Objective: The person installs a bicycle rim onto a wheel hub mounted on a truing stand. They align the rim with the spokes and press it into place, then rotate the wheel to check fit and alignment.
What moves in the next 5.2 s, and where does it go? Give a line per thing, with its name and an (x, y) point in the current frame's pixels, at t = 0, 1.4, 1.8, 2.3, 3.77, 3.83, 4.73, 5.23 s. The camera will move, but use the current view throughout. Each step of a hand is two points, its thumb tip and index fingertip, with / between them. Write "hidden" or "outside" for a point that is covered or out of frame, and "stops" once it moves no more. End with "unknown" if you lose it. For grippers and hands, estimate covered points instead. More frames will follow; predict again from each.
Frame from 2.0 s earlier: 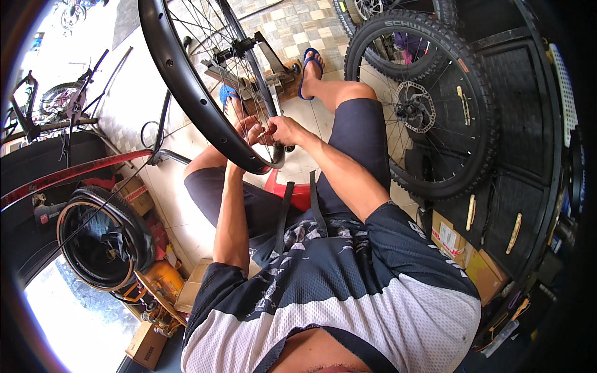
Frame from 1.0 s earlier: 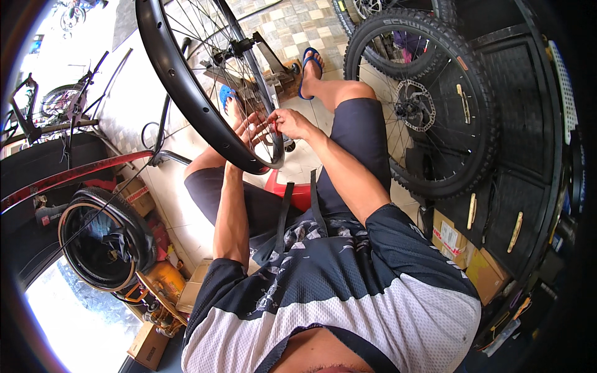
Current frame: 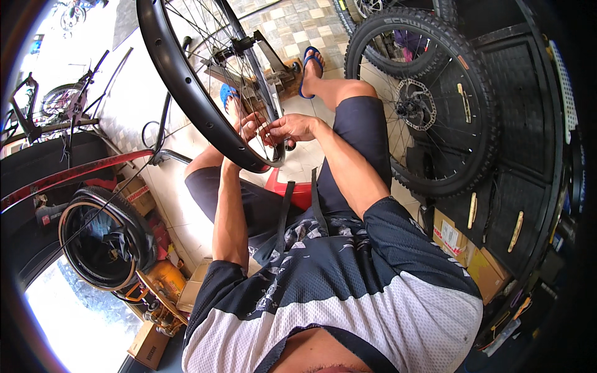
black spoked bicycle wheel without tire: (222, 59) (221, 60) (222, 57) (223, 59) (287, 33) (283, 32) (292, 26) (303, 31)
small red spoke wrench: (265, 131) (265, 132) (270, 129) (268, 132) (270, 175) (270, 175) (270, 175) hidden
left hand: (250, 122)/(255, 115) (250, 125)/(255, 117) (251, 122)/(254, 114) (253, 123)/(255, 115) (214, 173)/(219, 173) (233, 179)/(236, 180) (240, 146)/(235, 143) (241, 99)/(238, 94)
right hand: (269, 133)/(261, 136) (262, 140)/(269, 134) (263, 139)/(264, 136) (262, 135)/(269, 141) (288, 133)/(293, 134) (290, 134)/(296, 136) (292, 141)/(296, 143) (291, 148)/(294, 149)

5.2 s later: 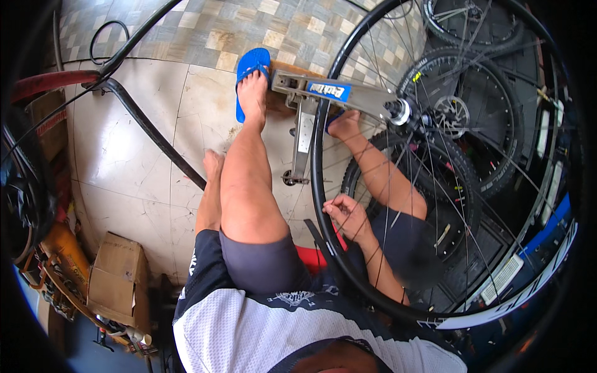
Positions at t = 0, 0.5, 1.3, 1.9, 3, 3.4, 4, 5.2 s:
black spoked bicycle wheel without tire: (424, 131) (419, 122) (417, 119) (417, 125) (350, 73) (347, 71) (346, 67) (353, 72)
small red spoke wrench: hidden hidden hidden (210, 127) (271, 141) (301, 133) (275, 135) (279, 140)
left hand: (262, 79)/(261, 70) (247, 99)/(246, 90) (242, 101)/(242, 90) (244, 92)/(241, 91) (314, 181)/(313, 171) (321, 166)/(314, 161) (318, 167)/(311, 160) (317, 149)/(307, 156)
right hand: (328, 208)/(328, 208) (329, 210)/(328, 209) (328, 208)/(327, 207) (326, 210)/(326, 209) (319, 186)/(316, 176) (334, 174)/(334, 171) (311, 179)/(313, 174) (311, 184)/(310, 174)

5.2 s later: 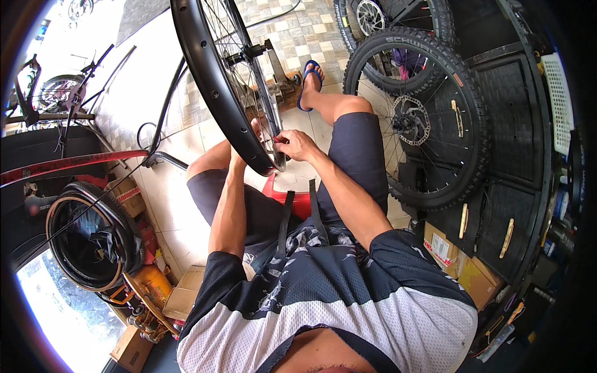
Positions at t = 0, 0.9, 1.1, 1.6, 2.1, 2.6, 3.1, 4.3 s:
black spoked bicycle wheel without tire: (235, 63) (255, 71) (260, 70) (260, 69) (255, 70) (246, 75) (242, 77) (232, 65)
small red spoke wrench: (280, 140) (305, 109) (304, 105) (305, 112) (298, 115) (297, 114) (301, 112) (278, 139)
left hand: (254, 119)/(261, 129) (264, 123)/(259, 112) (263, 121)/(258, 113) (261, 119)/(263, 114) (253, 118)/(257, 119) (233, 104)/(246, 112) (223, 101)/(230, 94) (269, 135)/(267, 138)
right hand: (275, 147)/(277, 142) (303, 111)/(299, 105) (304, 111)/(301, 103) (301, 114)/(300, 110) (300, 110)/(296, 115) (299, 110)/(295, 115) (298, 115)/(296, 112) (274, 146)/(276, 140)

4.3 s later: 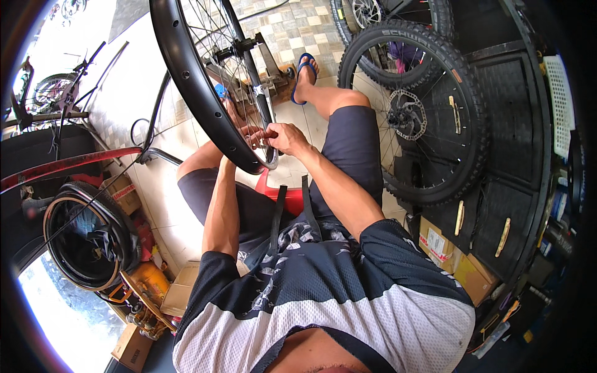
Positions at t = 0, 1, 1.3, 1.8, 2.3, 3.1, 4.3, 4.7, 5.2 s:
black spoked bicycle wheel without tire: (224, 60) (225, 58) (229, 61) (247, 67) (232, 65) (225, 61) stops
small red spoke wrench: (271, 133) (270, 136) (270, 137) (286, 114) (274, 130) (269, 131) stops
left hand: (261, 129)/(260, 133) (260, 123)/(255, 137) (239, 115)/(248, 116) (263, 122)/(262, 116) (262, 126)/(259, 123) (264, 126)/(255, 135) (256, 125)/(257, 123) (262, 130)/(262, 128) (264, 125)/(256, 137)
right hand: (267, 141)/(269, 135) (262, 144)/(263, 139) (264, 139)/(263, 138) (282, 120)/(286, 120) (269, 136)/(274, 136) (262, 142)/(264, 122) (269, 131)/(266, 129) (268, 133)/(265, 125) (262, 143)/(260, 122)

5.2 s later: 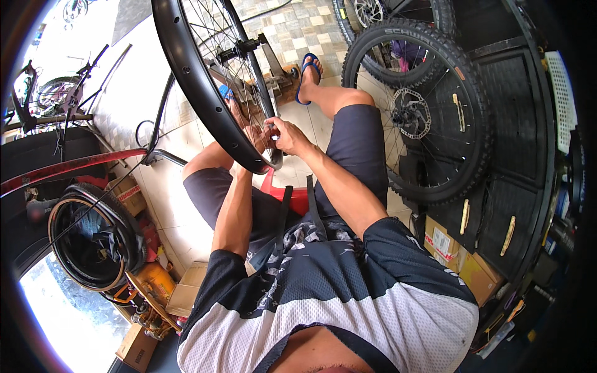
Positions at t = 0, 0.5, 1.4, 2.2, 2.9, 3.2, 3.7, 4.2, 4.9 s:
black spoked bicycle wheel without tire: (227, 60) (229, 59) (239, 66) (233, 66) (236, 65) (234, 62) (230, 61) stops
left hand: (269, 126)/(261, 137) (271, 129)/(261, 139) (265, 122)/(264, 121) (272, 129)/(266, 135) (254, 116)/(259, 116) (259, 111)/(267, 109) (263, 121)/(264, 117) (265, 124)/(266, 124) (268, 127)/(260, 134)
right hand: (267, 143)/(265, 122) (276, 137)/(268, 130) (284, 130)/(278, 127) (276, 133)/(270, 123) (272, 140)/(269, 131) (273, 124)/(273, 123) (278, 126)/(273, 124) (272, 131)/(266, 123) (273, 138)/(266, 123)

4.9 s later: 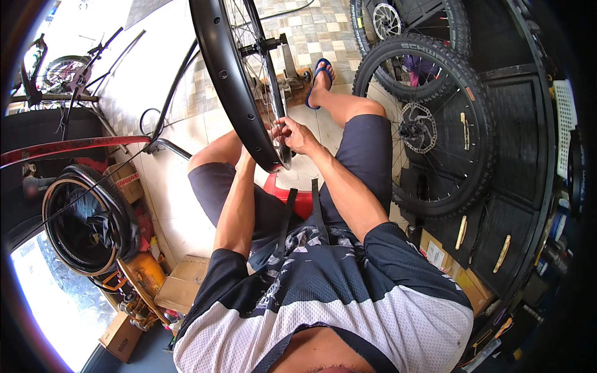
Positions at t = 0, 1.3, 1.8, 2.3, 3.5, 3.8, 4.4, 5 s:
small red spoke wrench: (281, 130) (297, 111) (283, 127) stops
left hand: (277, 127)/(269, 134) (265, 113)/(270, 119) (255, 114)/(264, 117) (277, 126)/(279, 127) (277, 124)/(267, 133) stops
right hand: (281, 139)/(275, 123) (294, 115)/(294, 113) (282, 133)/(287, 132) (279, 136)/(283, 132) (279, 135)/(276, 127) (278, 136)/(276, 124) stops

